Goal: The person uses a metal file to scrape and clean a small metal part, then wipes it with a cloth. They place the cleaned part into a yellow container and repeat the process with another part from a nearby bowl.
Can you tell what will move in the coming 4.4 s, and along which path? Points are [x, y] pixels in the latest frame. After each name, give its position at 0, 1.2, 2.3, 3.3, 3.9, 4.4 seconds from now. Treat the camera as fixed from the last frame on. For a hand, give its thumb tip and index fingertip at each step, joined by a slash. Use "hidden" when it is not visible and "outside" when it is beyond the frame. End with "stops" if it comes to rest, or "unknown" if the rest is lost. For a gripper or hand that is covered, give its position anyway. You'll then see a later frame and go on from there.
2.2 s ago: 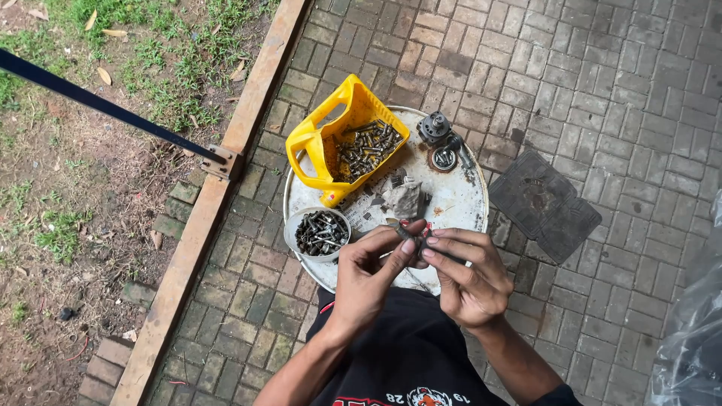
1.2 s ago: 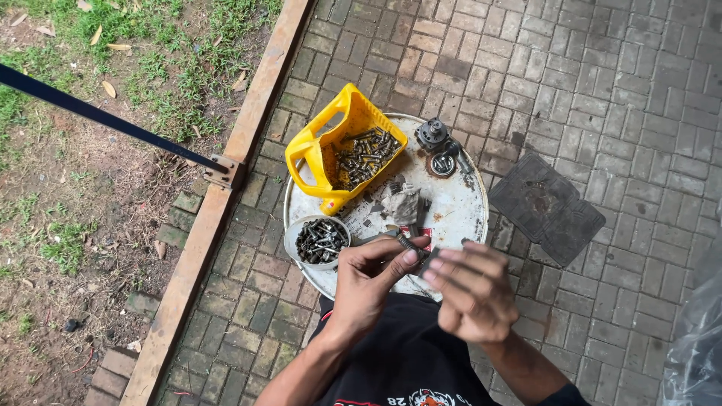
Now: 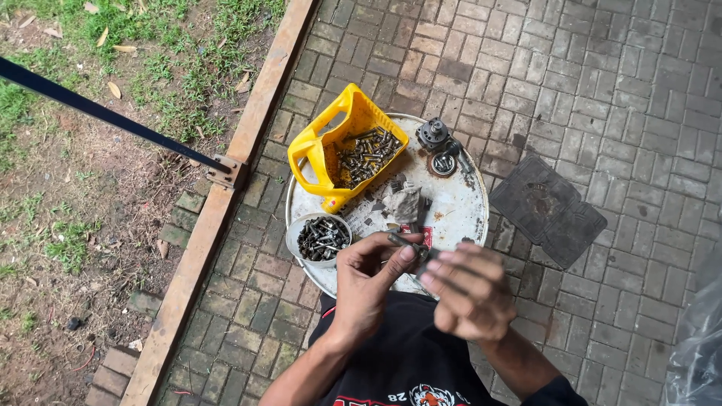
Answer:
small metal bolt: [405, 244] [413, 250] [413, 249] [415, 251] [411, 256] [418, 259]
left hand: [413, 253]/[413, 245] [417, 260]/[410, 247] [421, 259]/[408, 252] [418, 254]/[405, 257] [418, 262]/[402, 267] [425, 265]/[410, 269]
right hand: [436, 306]/[426, 279] [453, 287]/[442, 277] [448, 297]/[434, 274] [451, 286]/[437, 271] [447, 276]/[436, 266] [460, 277]/[441, 271]

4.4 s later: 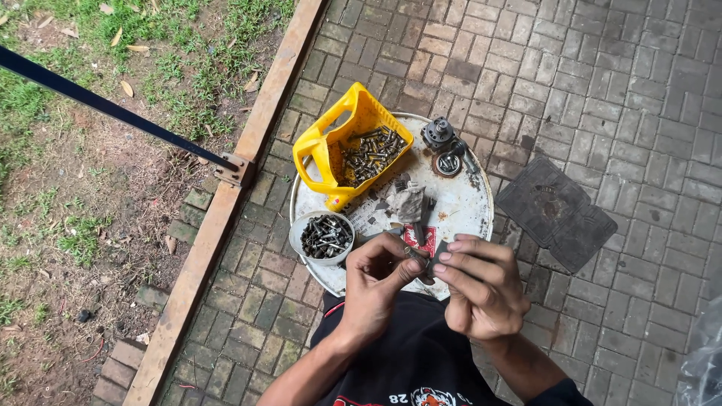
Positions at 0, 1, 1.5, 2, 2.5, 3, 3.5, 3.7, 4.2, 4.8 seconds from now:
dark gray sandpaper piece: [440, 255] [429, 256] [426, 260] [437, 252] [432, 255] [430, 257] [399, 248] [387, 256] [389, 246] [390, 235]
small metal bolt: [416, 256] [414, 250] [410, 250] [409, 251] [407, 251] [405, 250] [387, 255] [384, 259] [378, 246] [384, 236]
left hand: [423, 263]/[408, 266] [418, 254]/[405, 258] [415, 254]/[401, 257] [409, 253]/[397, 260] [412, 257]/[408, 257] [406, 254]/[406, 252] [393, 259]/[385, 251] [392, 265]/[385, 249] [384, 247]/[389, 240] [379, 240]/[385, 235]
right hand: [458, 274]/[439, 268] [450, 280]/[431, 264] [443, 294]/[425, 270] [451, 281]/[434, 266] [448, 280]/[429, 269] [443, 279]/[425, 268] [410, 268]/[406, 265] [399, 268]/[391, 262] [409, 263]/[391, 254] [405, 256]/[393, 244]

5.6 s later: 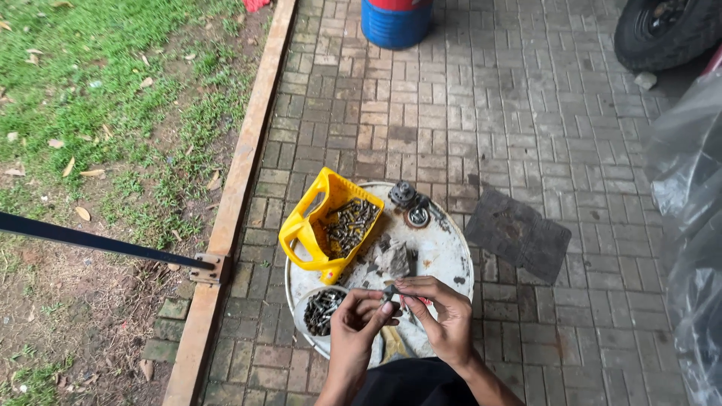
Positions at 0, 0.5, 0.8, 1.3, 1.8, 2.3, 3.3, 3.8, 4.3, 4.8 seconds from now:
dark gray sandpaper piece: [393, 290] [373, 299] [370, 310] [381, 318] [377, 318] [382, 292] [369, 299] [360, 302] [364, 312] [365, 316]
small metal bolt: [387, 294] [364, 299] [361, 297] [361, 306] [352, 313] [353, 311] [344, 303] [344, 312] [341, 315] [351, 308]
left hand: [389, 306]/[383, 298] [369, 300]/[371, 293] [363, 297]/[372, 292] [363, 307]/[369, 302] [357, 314]/[363, 308] [349, 316]/[354, 305] [342, 307]/[342, 298] [343, 313]/[339, 308] [347, 316]/[341, 309] [349, 312]/[349, 305]
right hand: [406, 297]/[400, 293] [382, 318]/[377, 306] [386, 328]/[373, 318] [379, 339]/[370, 325] [376, 350]/[367, 327] [382, 297]/[393, 281] [377, 298]/[376, 294] [370, 307]/[368, 308] [359, 331]/[353, 324] [364, 318]/[358, 310]

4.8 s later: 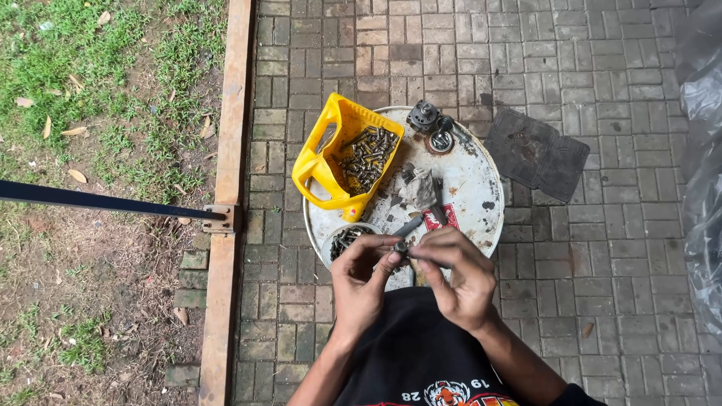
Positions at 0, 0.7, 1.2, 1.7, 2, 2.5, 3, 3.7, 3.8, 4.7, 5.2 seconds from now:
dark gray sandpaper piece: [423, 256] [416, 260] [418, 265] [427, 278] [424, 273] [429, 260] [432, 258] [429, 258] [425, 257] [414, 260] [396, 247]
small metal bolt: [399, 248] [395, 264] [404, 273] [398, 281] [400, 274] [393, 263] [396, 257] [391, 259] [389, 259] [387, 258] [380, 249]
left hand: [399, 253]/[397, 246] [405, 267]/[397, 256] [402, 277]/[408, 266] [391, 271]/[410, 279] [398, 268]/[407, 272] [398, 271]/[385, 253] [401, 261]/[398, 255] [396, 258]/[394, 256] [395, 260]/[391, 257] [390, 258]/[386, 263] [381, 245]/[382, 257]
right hand: [423, 259]/[414, 250] [416, 272]/[410, 272] [436, 274]/[423, 276] [426, 291]/[416, 292] [423, 284]/[411, 287] [418, 255]/[404, 258] [406, 249]/[406, 260] [402, 252]/[401, 260] [399, 253]/[398, 259] [394, 251]/[396, 261] [383, 247]/[381, 243]

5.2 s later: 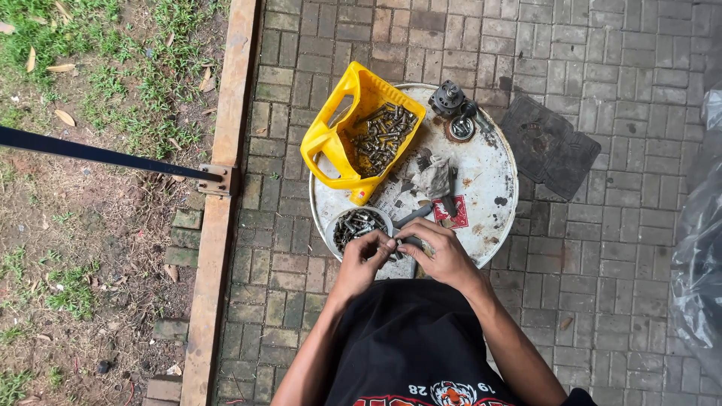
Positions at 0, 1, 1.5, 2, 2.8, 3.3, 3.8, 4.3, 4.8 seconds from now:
dark gray sandpaper piece: [413, 245] [451, 234] [447, 225] [407, 145] [418, 158] hidden hidden hidden [429, 156]
small dark metal bolt: hidden hidden hidden hidden hidden hidden hidden [373, 155] [425, 147]
left hand: [395, 240]/[395, 252] [380, 164]/[380, 161] [362, 156]/[371, 148] [360, 153]/[365, 148] [366, 172]/[366, 172] [351, 179]/[349, 176] [358, 179]/[351, 179] [375, 163]/[368, 159] [421, 151]/[424, 150]
right hand: [398, 243]/[397, 239] [439, 233]/[439, 229] [442, 218]/[443, 217] [406, 150]/[401, 139] [418, 159]/[410, 150] [394, 134]/[390, 136] [363, 181]/[358, 173] [373, 151]/[370, 147] [432, 142]/[424, 136]

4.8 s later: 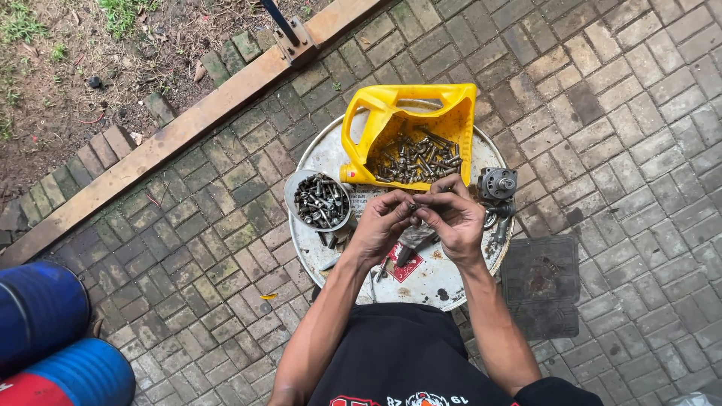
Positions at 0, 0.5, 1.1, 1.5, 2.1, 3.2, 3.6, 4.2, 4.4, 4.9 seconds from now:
dark gray sandpaper piece: [413, 212] [416, 198] [419, 184] [365, 137] stops
small dark metal bolt: [414, 203] [443, 197] [443, 173] hidden hidden hidden hidden hidden hidden hidden
left hand: [412, 201]/[416, 204] [415, 197]/[413, 189] [428, 184]/[426, 182] [364, 138]/[365, 135] stops
right hand: [420, 207]/[420, 196] [454, 193]/[444, 195] [445, 180]/[443, 166] [417, 156]/[423, 131] [416, 183]/[421, 142] [418, 152]/[418, 139] [428, 181]/[427, 144] [397, 169]/[406, 144] [376, 188]/[382, 164] [421, 190]/[427, 180]

